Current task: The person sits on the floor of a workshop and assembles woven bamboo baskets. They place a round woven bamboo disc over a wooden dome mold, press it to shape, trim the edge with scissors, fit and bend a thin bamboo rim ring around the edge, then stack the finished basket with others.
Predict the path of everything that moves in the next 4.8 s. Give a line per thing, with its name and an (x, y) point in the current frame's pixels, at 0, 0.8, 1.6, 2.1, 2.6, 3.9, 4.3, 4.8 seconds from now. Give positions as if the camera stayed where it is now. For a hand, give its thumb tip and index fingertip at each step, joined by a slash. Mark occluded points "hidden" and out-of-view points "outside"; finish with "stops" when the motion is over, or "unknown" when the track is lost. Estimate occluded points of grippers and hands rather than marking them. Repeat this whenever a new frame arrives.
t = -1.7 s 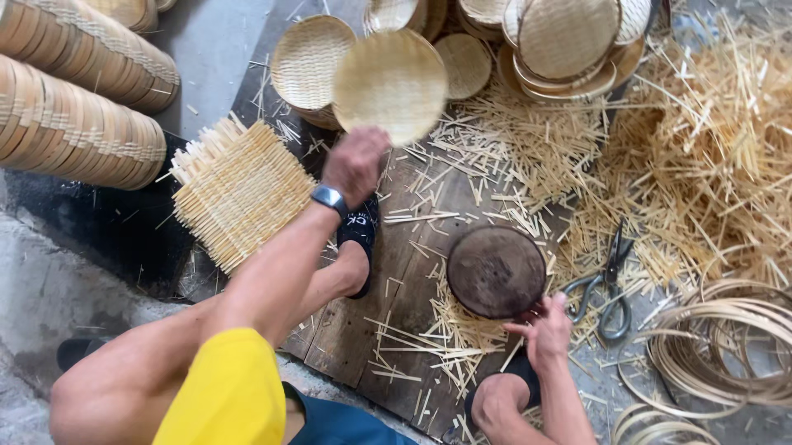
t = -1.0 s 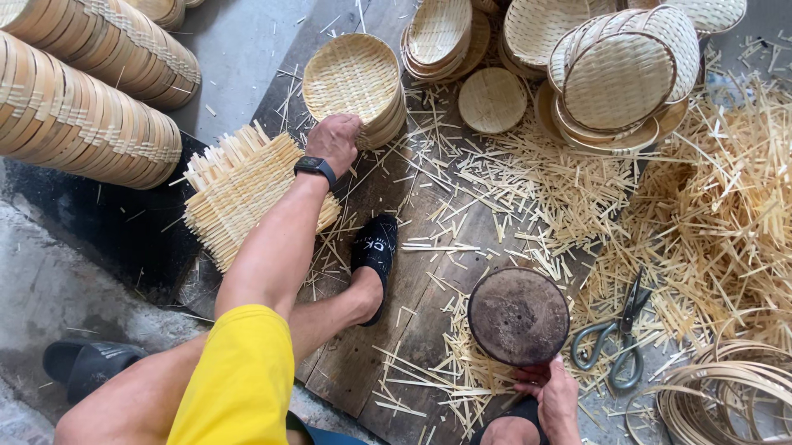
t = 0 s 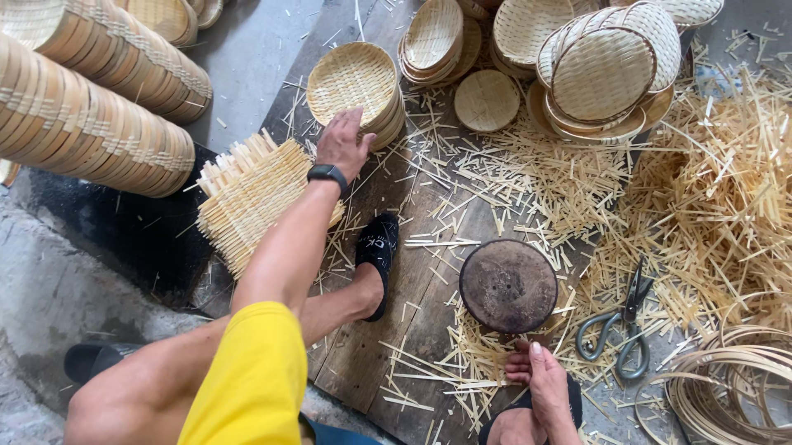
woven bamboo mat: (257, 204) (257, 204) (267, 199) (263, 186) (507, 287) (513, 300) stops
thin bamboo rim ring: hidden hidden hidden hidden hidden (708, 409) (698, 428) (539, 398)
left hand: (372, 135)/(360, 109) (347, 128)/(362, 129) (318, 236)/(292, 217) (334, 175)/(326, 183) (479, 312)/(483, 281) (426, 227)/(409, 201) (636, 410)/(669, 393) (548, 235)/(518, 300)
right hand: (536, 345)/(518, 345) (535, 349)/(515, 351) (535, 337)/(515, 339) (540, 333)/(521, 333) (534, 311)/(539, 303) (676, 379)/(670, 376) outside/(700, 425) (535, 313)/(545, 314)

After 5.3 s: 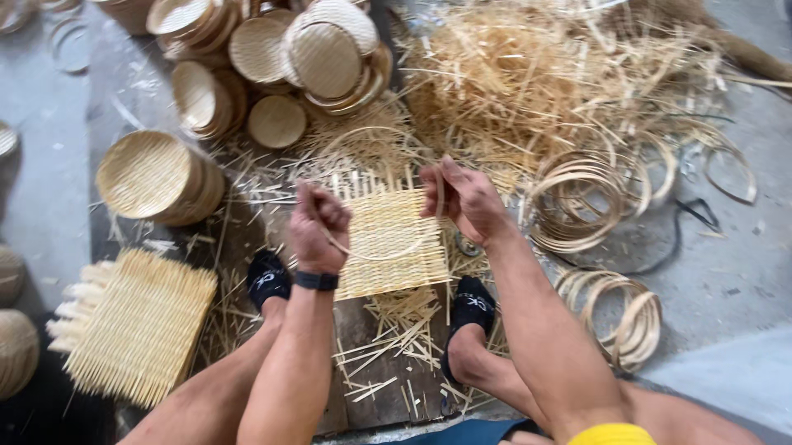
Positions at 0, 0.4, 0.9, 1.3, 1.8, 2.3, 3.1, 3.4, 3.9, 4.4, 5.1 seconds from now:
woven bamboo mat: (386, 241) (386, 241) (386, 241) (386, 241) (386, 241) (386, 241) (387, 229) (380, 227) (382, 243) (393, 207) (412, 216)
thin bamboo rim ring: (375, 193) (395, 240) (385, 237) (384, 244) (384, 243) (387, 243) (394, 251) (390, 248) (390, 259) (396, 212) hidden
left hand: (296, 179)/(318, 198) (350, 192)/(340, 212) (343, 229)/(339, 227) (343, 247)/(338, 242) (344, 248)/(336, 244) (347, 252)/(340, 249) (381, 214)/(380, 212) (377, 210)/(376, 209) (377, 208)/(375, 215) (391, 225)/(376, 211) (410, 248)/(373, 215)
right hand: (452, 160)/(425, 177) (427, 183)/(452, 207) (423, 222)/(427, 217) (422, 232)/(425, 224) (422, 230)/(427, 224) (424, 226)/(428, 220) (368, 303)/(361, 255) (378, 262)/(372, 235) (389, 214)/(389, 220) (545, 204)/(561, 214) (465, 245)/(469, 242)

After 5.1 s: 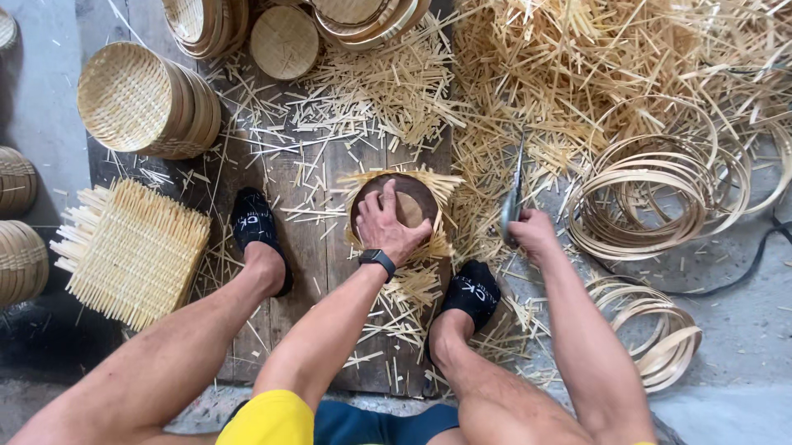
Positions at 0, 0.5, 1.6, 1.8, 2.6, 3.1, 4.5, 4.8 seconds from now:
woven bamboo mat: (433, 195) (444, 230) (393, 179) (392, 182) (385, 179) (352, 194) hidden hidden
large metal scissors: (514, 200) (494, 227) (477, 210) (468, 205) (455, 200) (451, 198) (469, 203) (448, 197)
left hand: (427, 221)/(391, 177) (418, 251)/(421, 187) (417, 252)/(407, 189) (419, 242)/(404, 188) (396, 250)/(423, 206) (413, 239)/(407, 195) (406, 251)/(416, 197) (398, 256)/(421, 206)
right hand: (494, 224)/(501, 218) (488, 247)/(515, 231) (501, 219)/(512, 216) (488, 221)/(505, 208) (486, 213)/(503, 201) (481, 211)/(495, 204) (492, 211)/(505, 207) (473, 211)/(489, 194)

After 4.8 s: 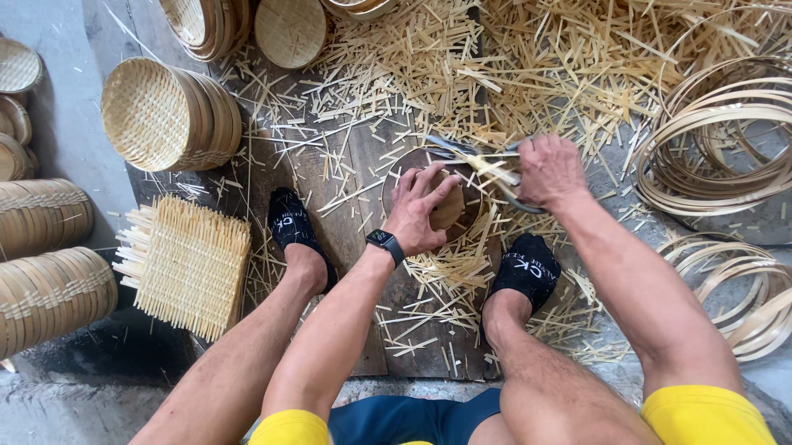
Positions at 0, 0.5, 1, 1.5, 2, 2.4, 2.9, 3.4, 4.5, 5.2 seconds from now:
dark round wooden mold: (432, 195) (430, 199) (448, 212) (446, 202) (448, 198) (445, 197) (463, 200) (452, 204) (472, 223) (474, 225)
woven bamboo mat: hidden hidden hidden hidden hidden hidden (460, 172) (423, 179) (378, 100) (104, 85)
thin bamboo rim ring: hidden hidden hidden hidden (448, 198) (446, 196) (460, 172) (423, 179) (378, 100) (104, 85)
large metal scissors: (489, 164) (574, 134) stops
left hand: (440, 235)/(459, 179) (425, 151)/(408, 139) (469, 163)/(458, 157) (404, 181)/(397, 181) (403, 179)/(397, 176) (426, 210)/(427, 214) (450, 185)/(442, 172) (398, 134)/(408, 159) (369, 162)/(387, 147) (158, 134)/(169, 123)
right hand: (517, 175)/(534, 153) (554, 176)/(587, 149) (486, 198)/(494, 199) (559, 157)/(583, 133) (497, 201)/(499, 197) (479, 214)/(478, 220) (455, 206)/(476, 179) (466, 209)/(461, 184) (513, 216)/(491, 212) (536, 222)/(506, 204)

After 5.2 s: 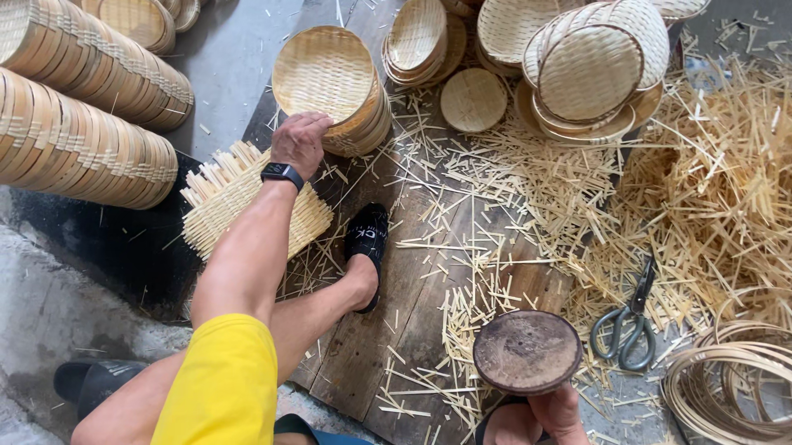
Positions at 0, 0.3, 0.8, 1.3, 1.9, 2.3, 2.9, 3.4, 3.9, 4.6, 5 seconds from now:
dark round wooden mold: (527, 351) (525, 350) (526, 352) (520, 294) (506, 279) (502, 327) hidden hidden hidden hidden hidden
woven bamboo mat: (323, 75) (324, 78) (332, 84) (331, 96) stops
thin bamboo rim ring: (323, 75) (324, 78) (332, 84) (331, 96) stops
woven bamboo mat: (235, 210) (235, 210) (235, 210) (235, 210) (226, 211) (473, 261) (504, 294) (496, 307) (518, 313) stops
thin bamboo rim ring: hidden hidden hidden hidden hidden hidden hidden hidden (735, 422) outside outside
bunch of bamboo rings: (730, 383) (730, 383) (730, 383) (730, 383) (730, 383) (730, 383) (730, 383) (730, 383) (730, 383) outside (783, 434)
left hand: (317, 123)/(330, 120) (337, 124)/(349, 117) (342, 127)/(356, 122) (325, 178)/(300, 133) (265, 202)/(260, 214) (465, 311)/(488, 296) (452, 269)/(446, 257) (429, 272)/(412, 242) (416, 250)/(394, 219) (547, 291)/(544, 251) (560, 317)/(563, 290)
right hand: (565, 376)/(537, 341) (566, 375)/(543, 337) (567, 378)/(543, 339) (536, 313)/(533, 288) (530, 322)/(519, 322) (579, 327)/(546, 312) (535, 320)/(543, 308) (598, 366)/(615, 362) (660, 369)/(679, 382) outside outside

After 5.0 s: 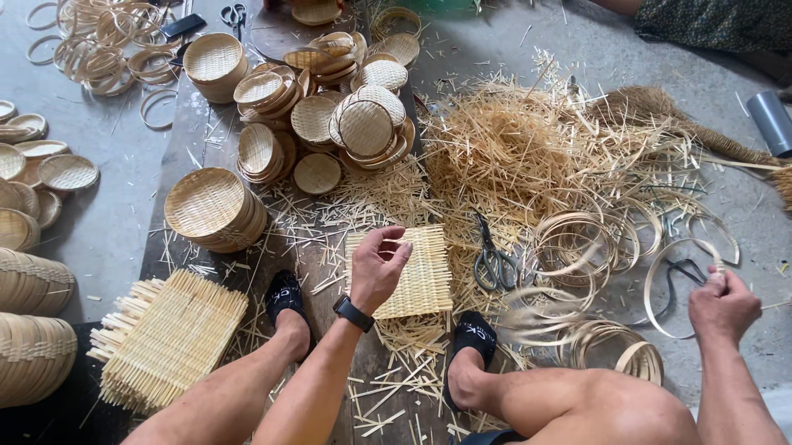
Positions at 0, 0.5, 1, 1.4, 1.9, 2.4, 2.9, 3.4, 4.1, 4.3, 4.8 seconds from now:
thin bamboo rim ring: (684, 288) (534, 284) (480, 304) (418, 203) (418, 220) (414, 244) (403, 254) (398, 277) (388, 247) (403, 243) (401, 265)
left hand: (409, 244)/(404, 231) (500, 248)/(508, 231) (391, 207)/(406, 256) (359, 189)/(387, 190) (352, 205)/(363, 218) (350, 207)/(364, 235) (339, 215)/(353, 228) (363, 275)/(356, 262) (332, 252)/(349, 255) (344, 255)/(362, 280) (348, 261)/(352, 285)
right hand: (717, 274)/(708, 267) (533, 241)/(530, 225) (431, 253)/(433, 247) (538, 131)/(539, 109) (497, 193)/(471, 212) (473, 202)/(472, 229) (449, 222)/(440, 228) (431, 273)/(432, 259) (445, 234)/(425, 244) (459, 236)/(443, 251) (453, 225)/(457, 247)

